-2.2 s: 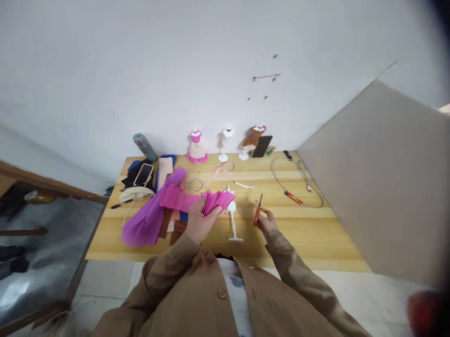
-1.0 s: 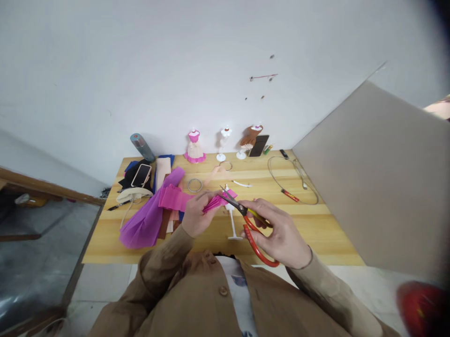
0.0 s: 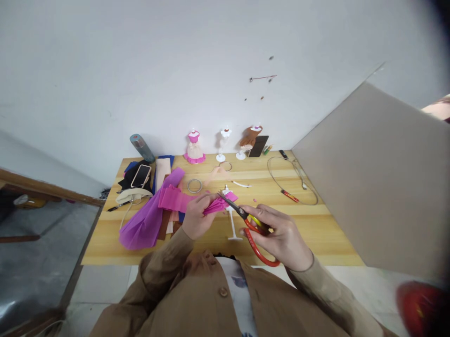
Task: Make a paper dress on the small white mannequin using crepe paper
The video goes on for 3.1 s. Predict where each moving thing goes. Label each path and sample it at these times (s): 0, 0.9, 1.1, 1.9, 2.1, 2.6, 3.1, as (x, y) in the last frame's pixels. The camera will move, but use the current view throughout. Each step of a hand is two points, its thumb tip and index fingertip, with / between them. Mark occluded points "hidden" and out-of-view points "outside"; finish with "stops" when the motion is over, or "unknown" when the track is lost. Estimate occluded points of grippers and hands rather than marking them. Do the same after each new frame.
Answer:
red and yellow handled scissors: (247, 218) (255, 215) stops
pleated pink crepe paper piece: (219, 202) (221, 206) (210, 202) (219, 195) (227, 195) (238, 193) (232, 193)
small white mannequin: (231, 213) (231, 213) (231, 210) (233, 223) stops
left hand: (218, 206)/(222, 201) (228, 204)/(224, 205) (220, 198)/(217, 200) (216, 185)/(222, 188) (227, 186)/(229, 189) (236, 187)/(234, 191) (232, 190)/(229, 191)
right hand: (242, 226)/(237, 209) (246, 214)/(250, 212) (230, 209)/(231, 205) (222, 187)/(221, 188) (224, 192)/(225, 189) (239, 190)/(239, 189) (230, 191)/(232, 189)

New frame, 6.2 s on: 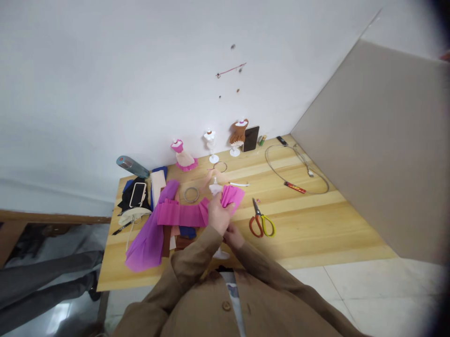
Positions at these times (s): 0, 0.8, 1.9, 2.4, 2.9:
small white mannequin: (217, 201) (219, 219) stops
right hand: (213, 224)/(211, 223) (215, 228)/(221, 229) stops

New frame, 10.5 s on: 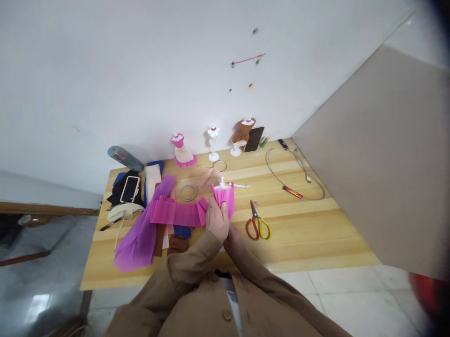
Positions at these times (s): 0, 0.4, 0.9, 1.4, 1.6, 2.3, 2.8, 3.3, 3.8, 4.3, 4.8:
pleated pink crepe paper piece: (224, 199) (226, 200) (215, 204) (213, 212) (219, 209) stops
small white mannequin: (223, 190) (225, 188) (210, 230) (203, 234) (205, 233) (208, 225) (207, 227) (208, 227) (209, 228) (212, 229) (214, 223)
left hand: (222, 203)/(220, 200) (224, 206)/(220, 202) (204, 203)/(201, 191) (202, 204)/(202, 198) (203, 204)/(205, 197) (210, 204)/(207, 198) (206, 204)/(204, 201) (208, 204)/(204, 197) (208, 204)/(206, 199) (209, 208)/(210, 206) (211, 213)/(212, 209)
right hand: (215, 229)/(215, 222) (216, 228)/(216, 226) (233, 216)/(225, 222) (225, 214)/(216, 209) (224, 218)/(216, 210) (214, 215)/(214, 205) (221, 209)/(222, 203) (219, 209)/(220, 202) (215, 212)/(216, 206) (214, 211)/(215, 206) (218, 214)/(214, 202)

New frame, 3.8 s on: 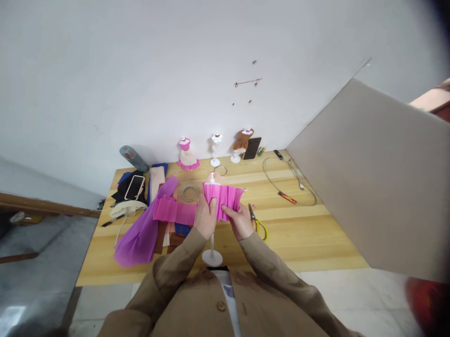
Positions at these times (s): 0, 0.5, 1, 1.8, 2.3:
pleated pink crepe paper piece: (222, 200) (221, 199) (222, 201) (229, 209) (226, 208)
small white mannequin: (212, 219) (216, 219) (217, 214) (223, 205) (221, 206)
left hand: (213, 198)/(210, 195) (213, 200)/(214, 200) (215, 204)/(216, 203) (227, 216)/(220, 204) (220, 213)/(219, 203)
right hand: (219, 204)/(220, 200) (218, 203)/(219, 199) (222, 204)/(218, 196) (229, 210)/(220, 199) (229, 210)/(217, 202)

